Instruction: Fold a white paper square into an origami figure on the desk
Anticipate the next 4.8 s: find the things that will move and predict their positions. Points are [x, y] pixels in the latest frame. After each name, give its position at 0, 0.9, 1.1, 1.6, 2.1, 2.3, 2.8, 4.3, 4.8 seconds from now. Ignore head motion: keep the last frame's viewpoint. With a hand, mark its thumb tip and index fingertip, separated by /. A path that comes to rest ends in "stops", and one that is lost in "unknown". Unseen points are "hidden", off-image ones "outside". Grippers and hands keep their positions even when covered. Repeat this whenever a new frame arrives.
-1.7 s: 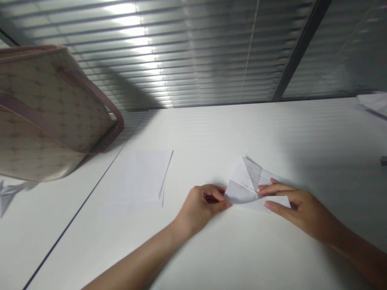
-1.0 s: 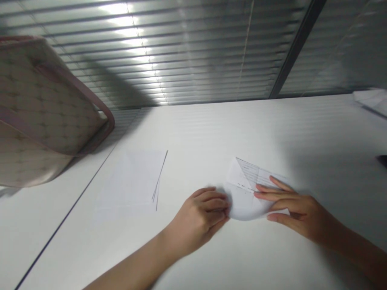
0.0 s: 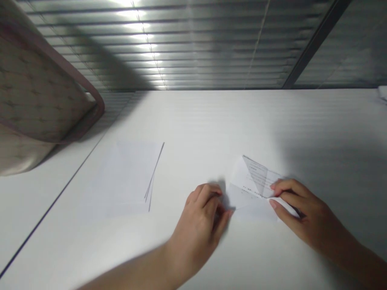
left hand: [228, 210]/[226, 215] [231, 213]/[235, 209] [248, 238]/[252, 229] [272, 281]/[254, 225] outside/[254, 226] [271, 289]/[253, 225] [255, 279]/[238, 221] outside/[257, 217] outside/[254, 217]
right hand: [274, 202]/[275, 205] [274, 201]/[274, 205] [274, 201]/[273, 204] [273, 200]/[270, 201] [274, 200]/[272, 203] [274, 200]/[272, 202] [274, 200]/[273, 203] [272, 197]/[267, 198] [272, 197]/[268, 199]

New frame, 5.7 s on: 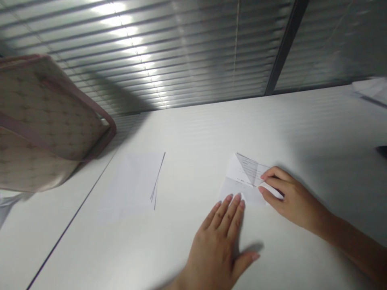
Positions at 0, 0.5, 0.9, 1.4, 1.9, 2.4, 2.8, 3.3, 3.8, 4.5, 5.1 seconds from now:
white paper square with printed text: [248, 181] [248, 181] [250, 181] [252, 181] [251, 180] [250, 181] [245, 184] [220, 189] [224, 190] [221, 184] [221, 186]
left hand: [257, 255]/[247, 205] [260, 258]/[247, 205] [260, 256]/[248, 205] [264, 254]/[248, 204] [291, 260]/[253, 207] [235, 237]/[220, 205] [236, 230]/[239, 193] [234, 228]/[239, 213] [230, 220]/[233, 221] [225, 195]/[221, 199] [225, 195]/[220, 198]
right hand: [263, 187]/[260, 189] [263, 186]/[262, 189] [268, 187]/[264, 179] [264, 210]/[247, 195] [266, 212]/[248, 197] [265, 212]/[247, 198] [266, 204]/[249, 203] [243, 203]/[229, 195] [257, 210]/[246, 206] [253, 195]/[249, 200] [255, 195]/[247, 195]

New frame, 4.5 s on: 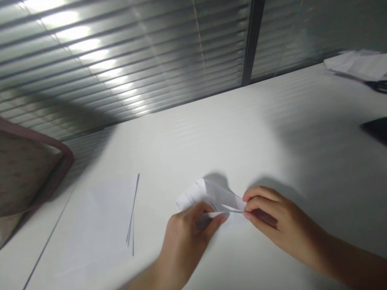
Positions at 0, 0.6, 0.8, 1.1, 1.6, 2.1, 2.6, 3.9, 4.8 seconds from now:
left hand: [220, 215]/[216, 220] [220, 214]/[215, 218] [220, 215]/[215, 219] [220, 214]/[215, 218] [219, 213]/[210, 224] [217, 215]/[209, 200] [263, 283]/[240, 214] [256, 273]/[238, 213] [256, 271]/[239, 214]
right hand: [250, 210]/[247, 218] [253, 211]/[244, 212] [255, 212]/[245, 212] [254, 211]/[244, 211] [254, 214]/[243, 211] [249, 221]/[237, 216] [250, 222]/[238, 215] [286, 224]/[268, 214] [264, 237]/[244, 219]

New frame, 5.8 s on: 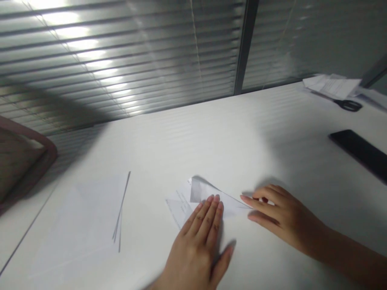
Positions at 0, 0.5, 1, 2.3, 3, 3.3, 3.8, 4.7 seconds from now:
white paper square with printed text: [207, 204] [202, 229] [232, 259] [244, 279] [238, 271] [237, 271] [236, 269] [233, 263]
left hand: [228, 246]/[225, 206] [231, 258]/[222, 222] outside/[236, 239] [245, 239]/[215, 264] [238, 227]/[212, 248] [238, 227]/[214, 247] [238, 227]/[214, 246] [241, 233]/[238, 240]
right hand: [253, 215]/[241, 201] [231, 200]/[228, 193] [226, 211]/[222, 194] [225, 222]/[228, 231] [223, 206]/[225, 216] [224, 198]/[221, 211] [225, 195]/[220, 210] [221, 196]/[230, 210]

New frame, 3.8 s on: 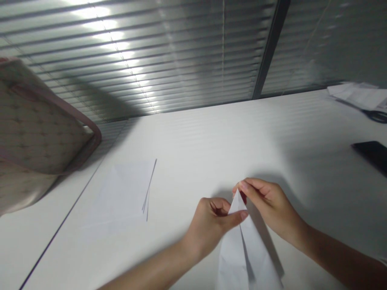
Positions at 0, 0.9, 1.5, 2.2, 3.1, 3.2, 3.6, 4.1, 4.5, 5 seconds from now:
white paper square with printed text: [246, 244] [243, 239] [241, 234] [236, 230] [232, 206] [235, 206] [246, 208] [293, 252] [241, 201] [242, 194]
left hand: [249, 212]/[226, 225] [252, 214]/[248, 224] [249, 212]/[243, 226] [245, 210]/[240, 218] [217, 180]/[228, 186] [212, 178]/[224, 180] [227, 211]/[221, 178] [227, 232]/[257, 241] [225, 224]/[235, 225] [227, 215]/[229, 220]
right hand: [240, 183]/[234, 196] [235, 184]/[242, 198] [240, 184]/[247, 195] [240, 202]/[251, 211] [245, 208]/[233, 175] [246, 194]/[232, 176] [249, 180]/[242, 187] [247, 213]/[245, 202] [254, 272]/[222, 211] [252, 222]/[247, 219]

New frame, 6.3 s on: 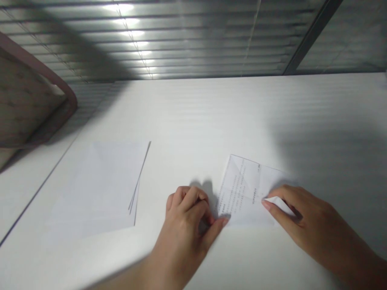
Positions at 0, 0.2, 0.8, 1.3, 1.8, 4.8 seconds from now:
left hand: [224, 216]/[213, 226] [223, 223]/[225, 220] outside/[253, 237] outside/[253, 235] outside/[250, 238] [231, 269]/[229, 234]
right hand: [269, 203]/[270, 205] [268, 203]/[269, 204] [267, 204]/[252, 194] [270, 206]/[249, 195] [261, 212]/[252, 198] [244, 207]/[248, 214]

